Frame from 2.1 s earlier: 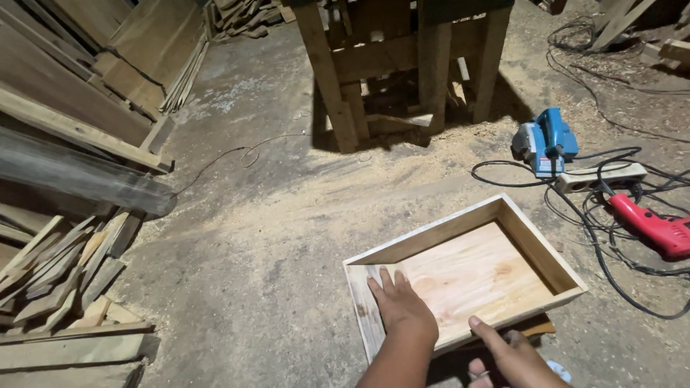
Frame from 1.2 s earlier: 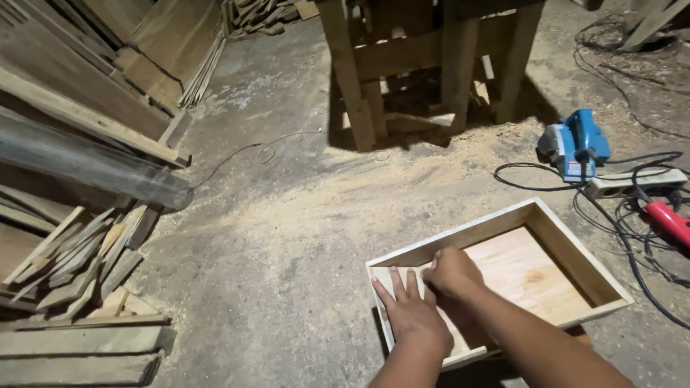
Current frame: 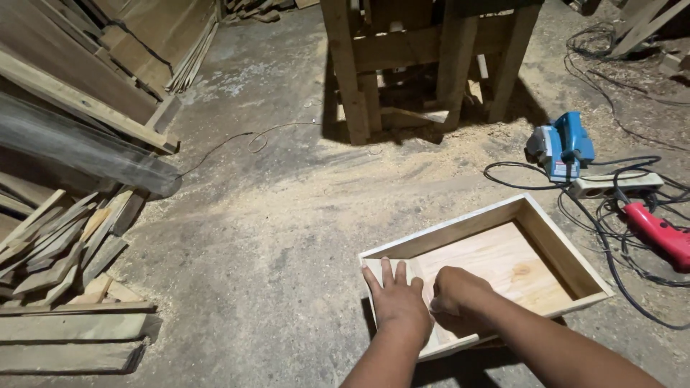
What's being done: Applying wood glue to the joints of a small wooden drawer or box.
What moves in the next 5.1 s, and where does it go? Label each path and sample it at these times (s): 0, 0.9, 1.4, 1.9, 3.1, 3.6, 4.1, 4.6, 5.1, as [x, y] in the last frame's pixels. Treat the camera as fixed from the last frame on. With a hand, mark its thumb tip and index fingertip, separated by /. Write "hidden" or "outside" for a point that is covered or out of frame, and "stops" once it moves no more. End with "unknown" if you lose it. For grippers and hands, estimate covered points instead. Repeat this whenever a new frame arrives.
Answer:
small white plastic glue bottle: hidden hidden hidden hidden [560, 368] [601, 369] [463, 276] [454, 283] [451, 286]
left hand: [419, 312]/[410, 283] [427, 300]/[418, 285] [428, 309]/[419, 281] [429, 309]/[418, 283] [420, 309]/[412, 279] [420, 303]/[414, 276] [429, 312]/[416, 277] [426, 308]/[418, 276] [430, 315]/[419, 278]
right hand: [443, 309]/[446, 311] [453, 324]/[457, 317] [454, 329]/[459, 319] [450, 322]/[457, 316] [555, 380]/[553, 362] [664, 374]/[636, 344] [473, 287]/[460, 283] [457, 295]/[455, 287] [459, 296]/[454, 283]

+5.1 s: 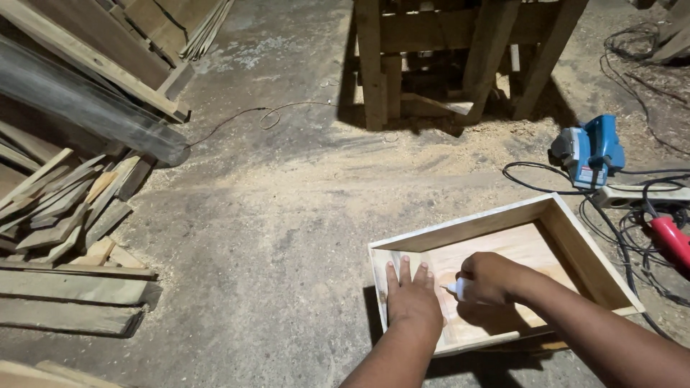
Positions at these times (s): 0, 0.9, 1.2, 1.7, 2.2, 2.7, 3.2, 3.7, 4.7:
small white plastic glue bottle: [463, 288] [463, 288] [464, 289] [463, 288] [463, 288] [465, 289] [476, 290] [477, 290] [469, 275]
right hand: [470, 300]/[465, 285] [471, 301]/[466, 288] [472, 302]/[466, 286] [473, 300]/[465, 287] [472, 302]/[464, 284] [474, 301]/[467, 290] [485, 302]/[475, 290] [485, 299]/[476, 290] [472, 282]/[464, 273]

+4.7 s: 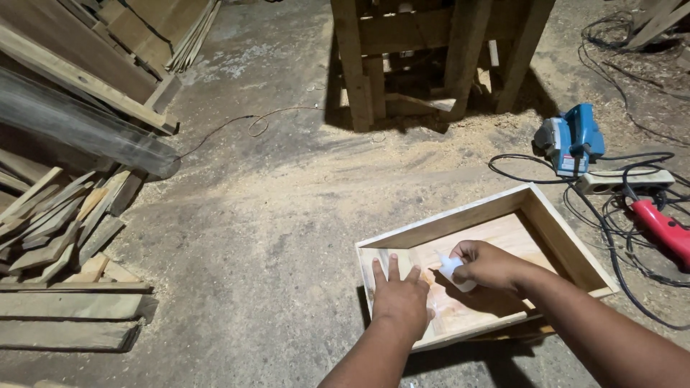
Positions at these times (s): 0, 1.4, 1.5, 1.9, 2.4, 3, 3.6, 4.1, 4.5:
small white plastic glue bottle: [456, 272] [460, 267] [460, 267] [463, 266] [463, 266] [464, 266] [455, 259] [446, 259] [442, 258]
left hand: [430, 311]/[418, 284] [429, 313]/[418, 274] [429, 313]/[419, 274] [428, 314]/[418, 275] [424, 317]/[417, 277] [424, 314]/[416, 278] [425, 312]/[416, 276] [417, 318]/[407, 278] [412, 330]/[407, 279]
right hand: [459, 278]/[451, 270] [464, 275]/[457, 267] [465, 274]/[456, 266] [467, 273]/[460, 265] [467, 273]/[460, 265] [469, 274]/[461, 266] [458, 268]/[455, 260] [451, 268]/[453, 262] [445, 267]/[452, 263]

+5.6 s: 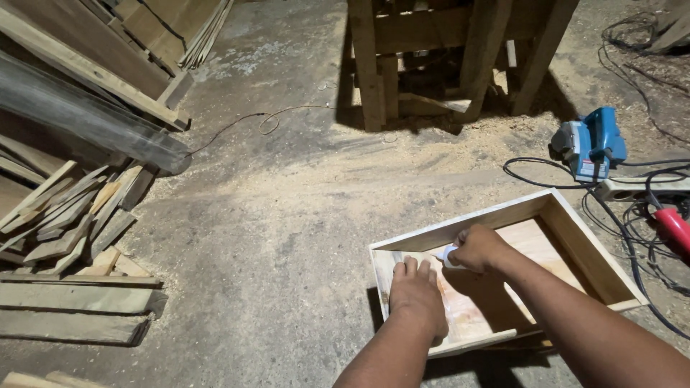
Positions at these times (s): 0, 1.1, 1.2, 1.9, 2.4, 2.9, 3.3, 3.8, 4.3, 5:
small white plastic glue bottle: [452, 255] [451, 254] [450, 254] [451, 256] [458, 258] [470, 257] [473, 256] [478, 254] [489, 252] [492, 248]
right hand: [455, 261]/[460, 262] [458, 262]/[454, 255] [458, 261]/[457, 256] [457, 264]/[458, 256] [462, 263]/[462, 263] [475, 260]/[470, 260] [475, 260]/[470, 258] [484, 260]/[475, 255] [493, 257]/[488, 256] [495, 252]/[483, 248]

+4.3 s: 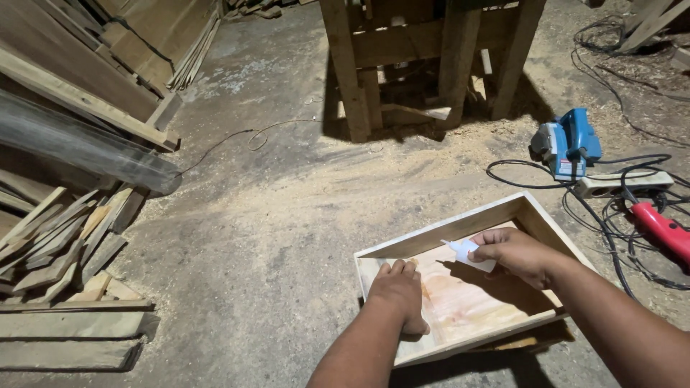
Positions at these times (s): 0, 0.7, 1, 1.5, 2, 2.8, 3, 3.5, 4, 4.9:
small white plastic glue bottle: [471, 253] [473, 249] [476, 251] [478, 256] [470, 299] [461, 310] [458, 311] stops
left hand: [421, 333]/[409, 280] [421, 332]/[412, 279] [420, 333]/[410, 282] [409, 326]/[406, 279] [415, 330]/[411, 272] [421, 318]/[410, 269] [416, 315]/[412, 268] [424, 317]/[413, 269] stops
right hand: [475, 257]/[471, 257] [476, 253]/[466, 249] [483, 255]/[469, 247] [486, 260]/[472, 252] [485, 306]/[463, 306] [473, 322]/[458, 315] [464, 321]/[459, 318] [465, 322]/[461, 321] [464, 322]/[458, 324] [459, 320]/[457, 325]

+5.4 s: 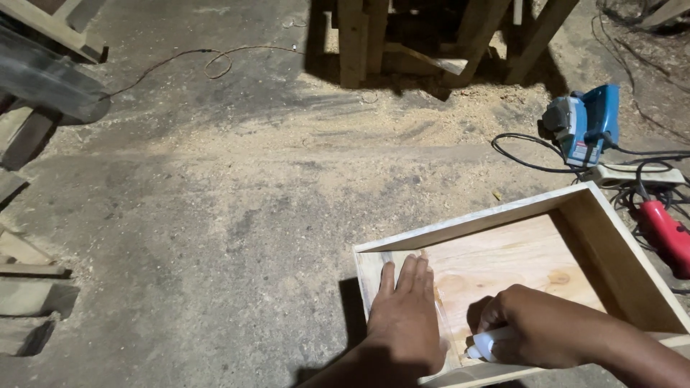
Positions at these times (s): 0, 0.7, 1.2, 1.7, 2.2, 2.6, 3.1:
small white plastic glue bottle: [488, 344] [486, 346] [500, 340] [526, 328] [549, 319] [566, 320] [538, 332]
left hand: [439, 345]/[427, 274] [441, 348]/[423, 275] [446, 349]/[423, 273] [446, 349]/[423, 271] [442, 348]/[423, 272] [436, 348]/[416, 267] [442, 348]/[419, 263]
right hand: [497, 356]/[487, 358] [497, 357]/[482, 357] [512, 353]/[495, 349] [537, 339]/[517, 327] [559, 332]/[532, 324] [579, 336]/[549, 317] [545, 346]/[521, 331]

